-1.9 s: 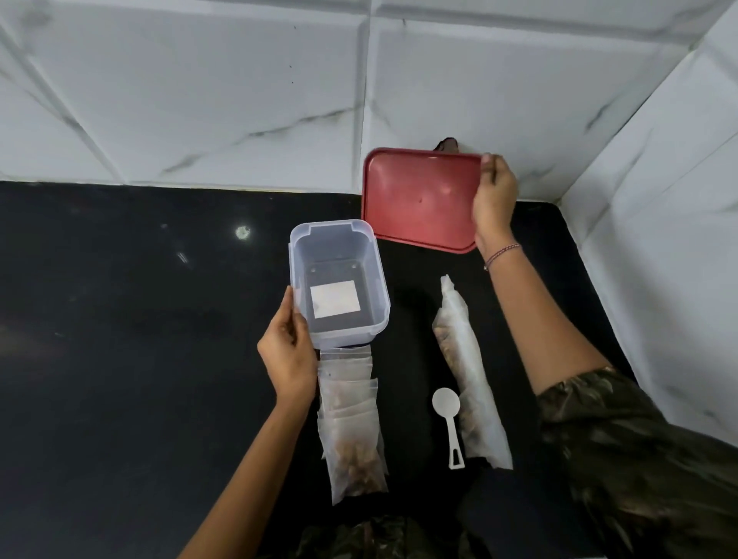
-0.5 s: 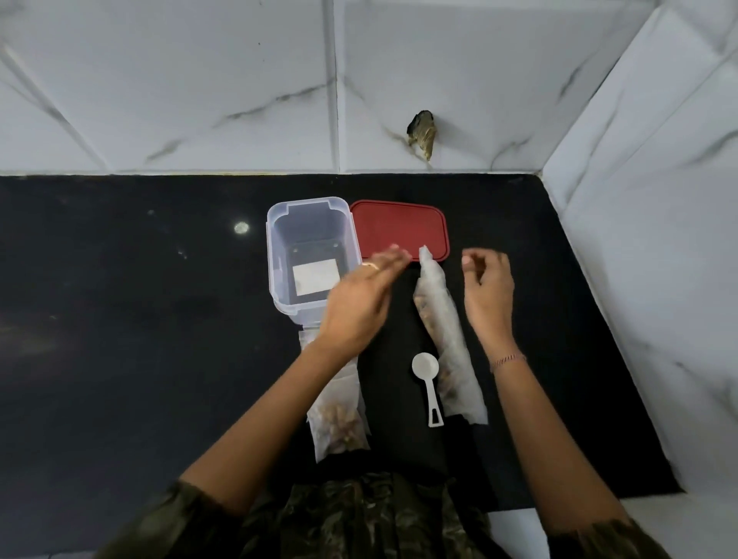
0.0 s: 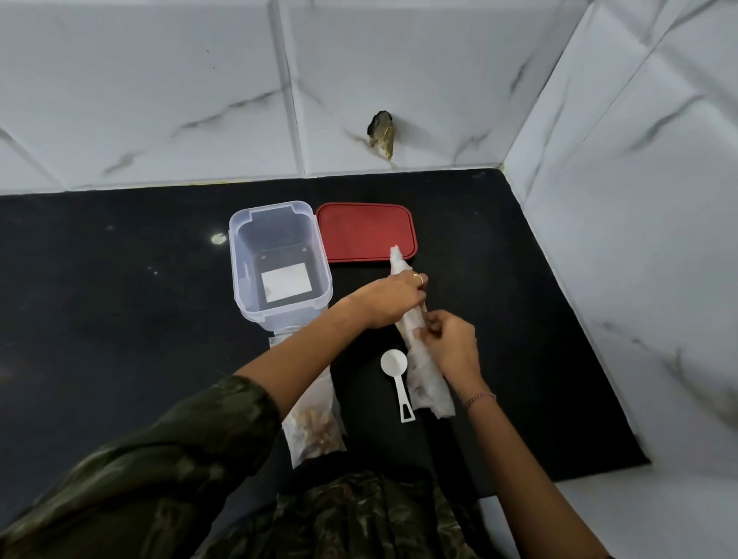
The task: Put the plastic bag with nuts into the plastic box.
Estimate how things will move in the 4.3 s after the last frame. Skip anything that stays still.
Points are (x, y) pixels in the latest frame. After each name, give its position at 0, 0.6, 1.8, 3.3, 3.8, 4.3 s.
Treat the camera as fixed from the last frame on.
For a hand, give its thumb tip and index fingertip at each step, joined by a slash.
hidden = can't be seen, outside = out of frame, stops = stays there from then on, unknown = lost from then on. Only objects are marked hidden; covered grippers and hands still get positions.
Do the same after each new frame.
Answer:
long rolled plastic bag of nuts: (417, 334) (420, 330) (262, 247) (289, 250) (274, 251) (276, 250)
left hand: (407, 301)/(417, 301) (408, 311)/(388, 287) (282, 237)/(279, 217) (267, 263)/(262, 224) (275, 277)/(278, 253) (284, 277)/(283, 244)
right hand: (419, 326)/(419, 321) (414, 329)/(419, 318) (291, 191)/(255, 169) (295, 238)/(296, 238) (290, 235)/(278, 218) (296, 250)/(287, 225)

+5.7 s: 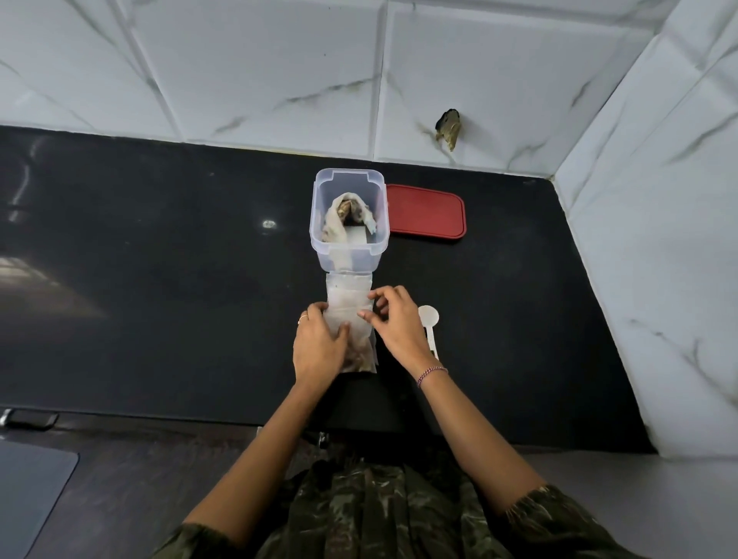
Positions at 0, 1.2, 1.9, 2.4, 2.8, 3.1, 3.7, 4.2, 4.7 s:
small zip bag of nuts: (353, 337) (354, 228) (357, 197) (357, 193) (354, 190) (353, 191) (358, 200) stops
left hand: (345, 321)/(324, 304) (341, 210)/(336, 213) (337, 195)/(338, 197) (342, 209)/(340, 196) (353, 218)/(352, 215) (354, 218)/(355, 217) (319, 219)/(320, 212) (329, 287)/(314, 273) (337, 295)/(334, 287)
right hand: (359, 311)/(368, 298) (376, 214)/(379, 216) (368, 193)/(369, 185) (378, 180)/(374, 179) (362, 209)/(359, 205) (368, 210)/(361, 213) (382, 215)/(376, 209) (367, 291)/(377, 280) (364, 299)/(366, 290)

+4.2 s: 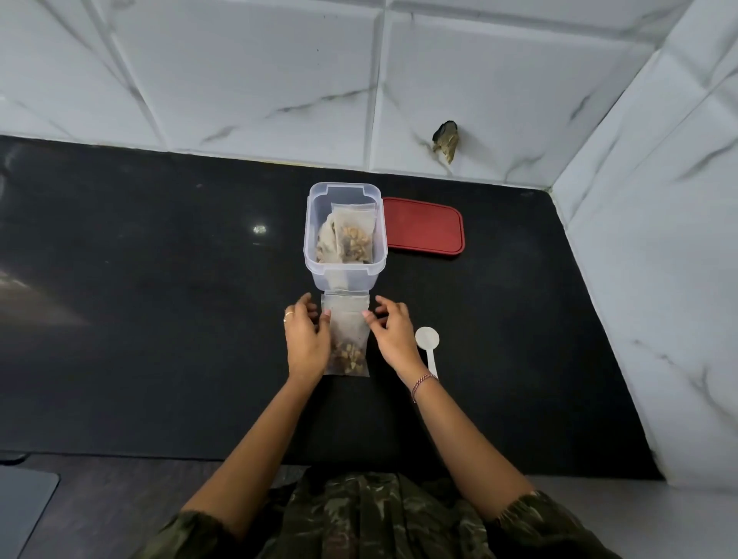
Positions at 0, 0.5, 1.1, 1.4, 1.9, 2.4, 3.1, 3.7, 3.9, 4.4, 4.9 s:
small zip bag of nuts: (347, 343) (351, 339) (366, 265) (353, 205) (352, 226) (353, 221) (356, 218) (352, 208) stops
small zip bag of nuts: (345, 300) (345, 300) (345, 300) (345, 300) (345, 300) (345, 300) (345, 300) (345, 300) (345, 300) (346, 321) (356, 261)
left hand: (325, 309)/(309, 293) (334, 317)/(330, 309) (344, 236)/(342, 242) (332, 186)/(327, 193) (336, 219)/(330, 221) (340, 221)/(333, 205) (343, 244)/(339, 244) (341, 222)/(336, 210) (302, 260)/(291, 255) (324, 302)/(310, 294) (333, 257)/(331, 245)
right hand: (364, 312)/(375, 299) (362, 321)/(363, 312) (378, 236)/(378, 238) (362, 185)/(370, 195) (360, 226)/(361, 204) (361, 216)/(359, 200) (362, 236)/(361, 233) (372, 229)/(376, 219) (395, 264)/(401, 257) (365, 301)/(372, 288) (383, 250)/(380, 241)

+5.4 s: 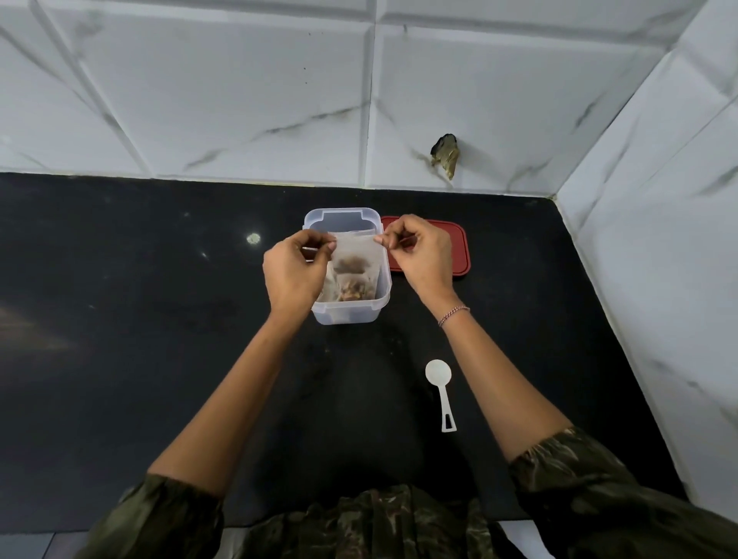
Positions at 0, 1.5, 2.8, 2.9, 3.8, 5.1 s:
red plastic lid: (450, 244) (450, 244) (458, 256) (463, 250) (364, 209) (344, 256)
small zip bag of nuts: (352, 255) (355, 272) (355, 272) (355, 272) hidden hidden
left hand: (329, 243)/(332, 241) (397, 250)/(404, 244) (437, 266)/(433, 274) (436, 259)/(436, 263) (314, 194)/(325, 196) (298, 248)/(299, 271)
right hand: (380, 238)/(392, 245) (401, 234)/(394, 232) (482, 245)/(485, 239) (490, 241)/(493, 235) (407, 202)/(404, 198) (382, 253)/(386, 276)

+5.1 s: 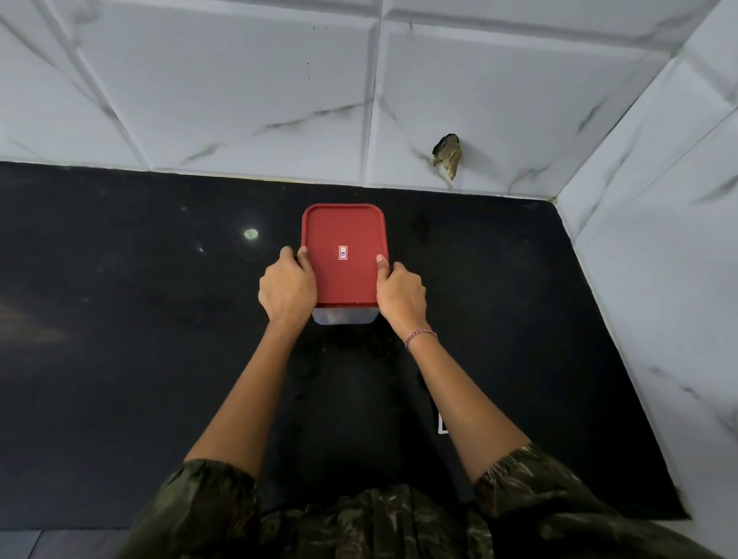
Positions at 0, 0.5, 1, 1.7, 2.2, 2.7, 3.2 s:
red plastic lid: (344, 255) (348, 271) (358, 305) (358, 309) stops
clear plastic box: (345, 284) (349, 301) (359, 337) (359, 338) (358, 341) stops
left hand: (297, 246)/(298, 268) (302, 262)/(302, 284) (333, 239)/(316, 253) (327, 234)/(327, 260) (318, 285)/(308, 301) (317, 290)/(300, 295) (432, 420)/(436, 409)
right hand: (382, 253)/(386, 275) (389, 270)/(388, 294) (391, 236)/(399, 256) (383, 226)/(384, 258) (395, 294)/(408, 306) (402, 293)/(400, 315) (452, 400)/(454, 396)

